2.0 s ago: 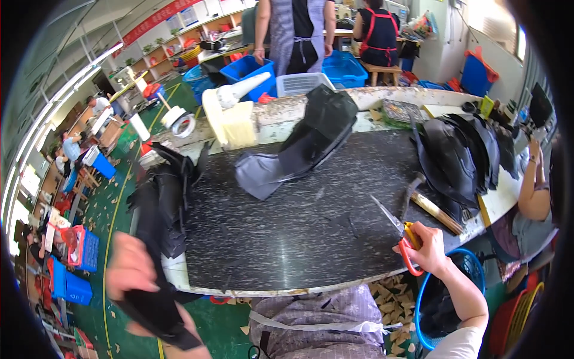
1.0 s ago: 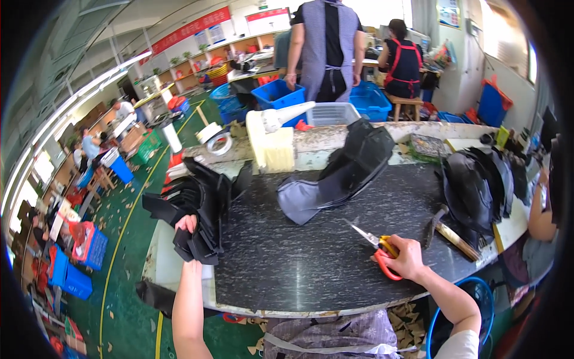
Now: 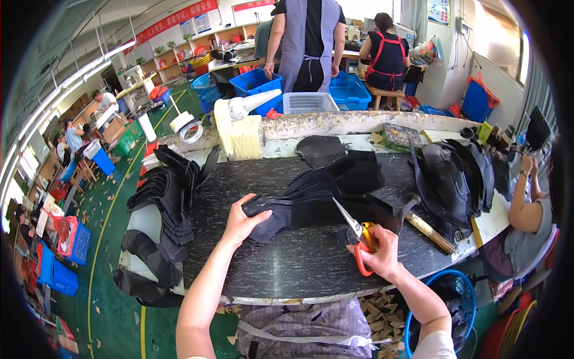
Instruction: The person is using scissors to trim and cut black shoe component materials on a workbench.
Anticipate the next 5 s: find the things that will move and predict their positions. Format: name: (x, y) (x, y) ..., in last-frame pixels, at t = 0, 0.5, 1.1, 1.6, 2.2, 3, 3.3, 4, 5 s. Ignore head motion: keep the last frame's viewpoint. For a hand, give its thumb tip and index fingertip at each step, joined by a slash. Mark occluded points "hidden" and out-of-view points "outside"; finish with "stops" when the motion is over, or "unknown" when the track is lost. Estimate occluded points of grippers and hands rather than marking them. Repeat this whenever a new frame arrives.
scissors with red and yellow handles: (361, 233) (283, 204) (298, 200) (294, 214) (296, 214) (323, 234) (321, 235) (323, 191) (355, 223)
stack of long black shoe pieces: (314, 199) (343, 217) (337, 237) (342, 234) (336, 239) (335, 262) (333, 262) (327, 250) (339, 254)
left hand: (271, 215)/(265, 204) (254, 246)/(246, 236) (272, 219)/(265, 219) (261, 216)/(256, 216) (258, 223)/(249, 224) (281, 252)/(282, 242) (283, 255)/(285, 248) (287, 263)/(271, 243) (290, 255)/(288, 237)
right hand: (347, 250)/(365, 237) (286, 223)/(294, 194) (291, 218)/(306, 196) (286, 231)/(295, 207) (289, 232)/(298, 210) (321, 247)/(340, 219) (322, 251)/(340, 222) (312, 212)/(325, 200) (361, 238)/(374, 214)

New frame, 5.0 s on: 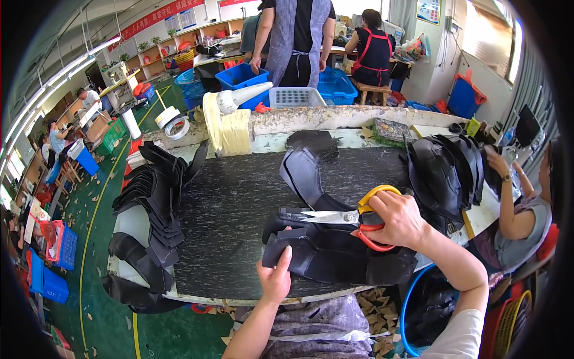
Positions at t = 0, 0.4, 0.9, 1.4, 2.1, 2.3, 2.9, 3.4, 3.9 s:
scissors with red and yellow handles: (353, 217) (347, 212) (335, 208) (322, 169) (335, 203) (345, 208) (326, 201) (296, 171) (339, 199)
left hand: (288, 252)/(285, 234) (293, 246)/(293, 229) (296, 242)/(297, 228) (305, 240)/(273, 208) (282, 231)/(282, 220) (285, 234)/(286, 226) (295, 235)/(296, 228) (290, 243)/(277, 217) (282, 239)/(283, 230)
right hand: (360, 232)/(372, 207) (352, 230)/(364, 203) (340, 225)/(351, 193) (322, 191)/(335, 183) (333, 228)/(344, 200) (352, 224)/(362, 200) (335, 214)/(345, 185) (294, 195)/(309, 183) (339, 222)/(353, 196)

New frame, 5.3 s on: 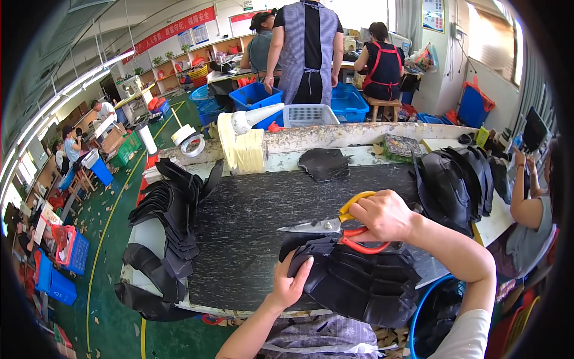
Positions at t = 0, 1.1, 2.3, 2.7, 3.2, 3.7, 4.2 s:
scissors with red and yellow handles: (335, 225) (382, 274) (392, 273) (390, 274) (385, 260) (379, 260) (388, 255)
stack of long black shoe pieces: (352, 274) (288, 232) stops
left hand: (310, 261)/(308, 252) (337, 283)/(333, 260) (341, 282)/(337, 265) (342, 265)/(341, 241) (340, 264)/(335, 243) (342, 262)/(336, 242) (344, 259)/(341, 244)
right hand: (348, 240)/(358, 214) (389, 284)/(399, 265) (382, 289)/(403, 282) (387, 289)/(403, 278) (391, 271)/(402, 251) (380, 275)/(394, 256) (380, 271)/(399, 265)

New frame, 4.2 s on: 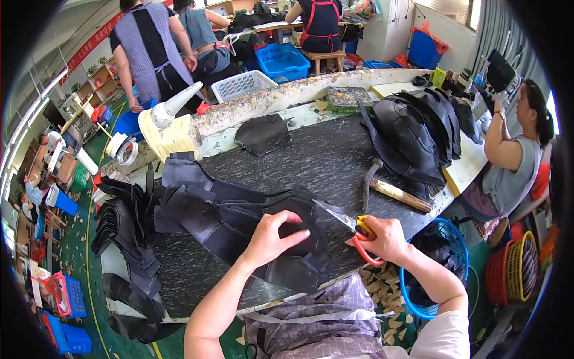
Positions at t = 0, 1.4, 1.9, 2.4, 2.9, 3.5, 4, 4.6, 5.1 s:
scissors with red and yellow handles: (353, 225) (338, 223) (361, 218) (351, 234) (358, 234) (353, 236) (345, 228) (326, 188) (329, 191)
stack of long black shoe pieces: (235, 223) (227, 223) (227, 232) (241, 230) (245, 232) (248, 232) (246, 235) (207, 256) (141, 333)
left hand: (305, 239)/(298, 223) (297, 235)/(288, 213) (286, 205)/(277, 190) (306, 238)/(298, 233) (303, 222)/(300, 221) (300, 216)/(296, 217) (297, 213)/(299, 213) (287, 243)/(290, 229) (236, 281)/(215, 255)
right hand: (348, 244)/(369, 234) (342, 242)/(354, 218) (357, 236)/(376, 222) (353, 251)/(369, 232) (362, 251)/(376, 228) (355, 255)/(371, 232) (345, 245)/(363, 230) (338, 192)/(340, 176) (253, 310)/(226, 285)

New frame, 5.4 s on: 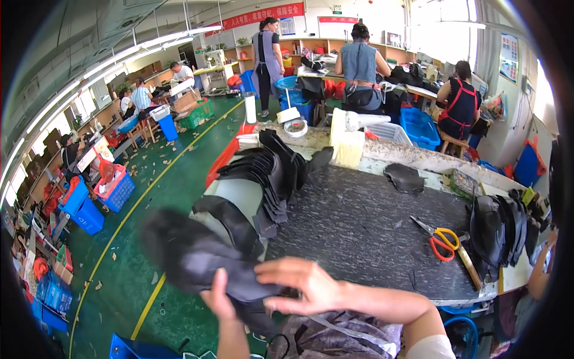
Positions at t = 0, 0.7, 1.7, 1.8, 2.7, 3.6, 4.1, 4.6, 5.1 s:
stack of long black shoe pieces: (215, 267) (240, 198) (272, 194) stops
stack of curved black shoe pieces: (486, 230) (486, 230) (488, 222) (489, 219) (471, 224) (455, 229) (450, 216) (442, 222) (399, 267)
left hand: (222, 273)/(212, 255) (220, 199)/(231, 203) (411, 264)/(418, 256) (436, 273)/(451, 267) (443, 230)/(462, 216) (427, 223)/(429, 199) (420, 234)/(426, 208) (433, 237)/(443, 192) (358, 294)/(371, 239)
right hand: (272, 304)/(262, 278) (247, 224)/(247, 213) (480, 223)/(489, 219) (483, 223)/(495, 220) (471, 257)/(477, 232) (450, 236)/(445, 217) (439, 222)/(439, 203) (450, 208)/(447, 196) (381, 260)/(389, 236)

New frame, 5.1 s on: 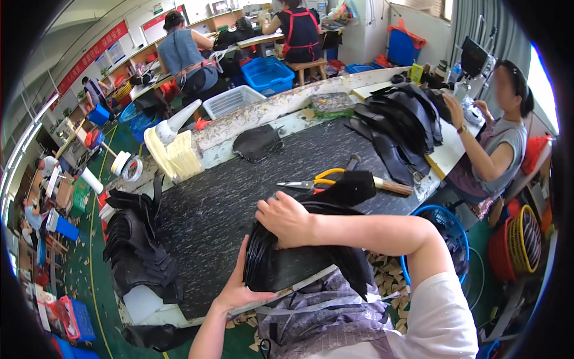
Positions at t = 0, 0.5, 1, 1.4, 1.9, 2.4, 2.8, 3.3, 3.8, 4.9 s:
scissors with red and yellow handles: (313, 185) (316, 183) (294, 168) (290, 192) (287, 224) (294, 198) (303, 209) (302, 224) (284, 220) (302, 210)
stack of curved black shoe pieces: (300, 238) (299, 227) (290, 223) (307, 231) (308, 232) (304, 240) (290, 253) (292, 251) (291, 254) (294, 247)
left hand: (277, 293)/(249, 236) (243, 239)/(233, 214) (243, 225)/(222, 211) (253, 208)/(231, 191) (252, 203)/(241, 203) (239, 221)/(226, 219) (241, 232)/(236, 231) (245, 243)/(246, 238) (243, 252)/(246, 250) (241, 250)/(238, 243)
right hand: (278, 243)/(268, 217) (340, 195)/(330, 182) (306, 197)/(306, 175) (292, 215)/(300, 193) (297, 232)/(299, 210) (285, 217)/(294, 200) (300, 236)/(305, 206) (302, 238)/(312, 214) (282, 242)/(285, 215) (303, 221)/(312, 197)

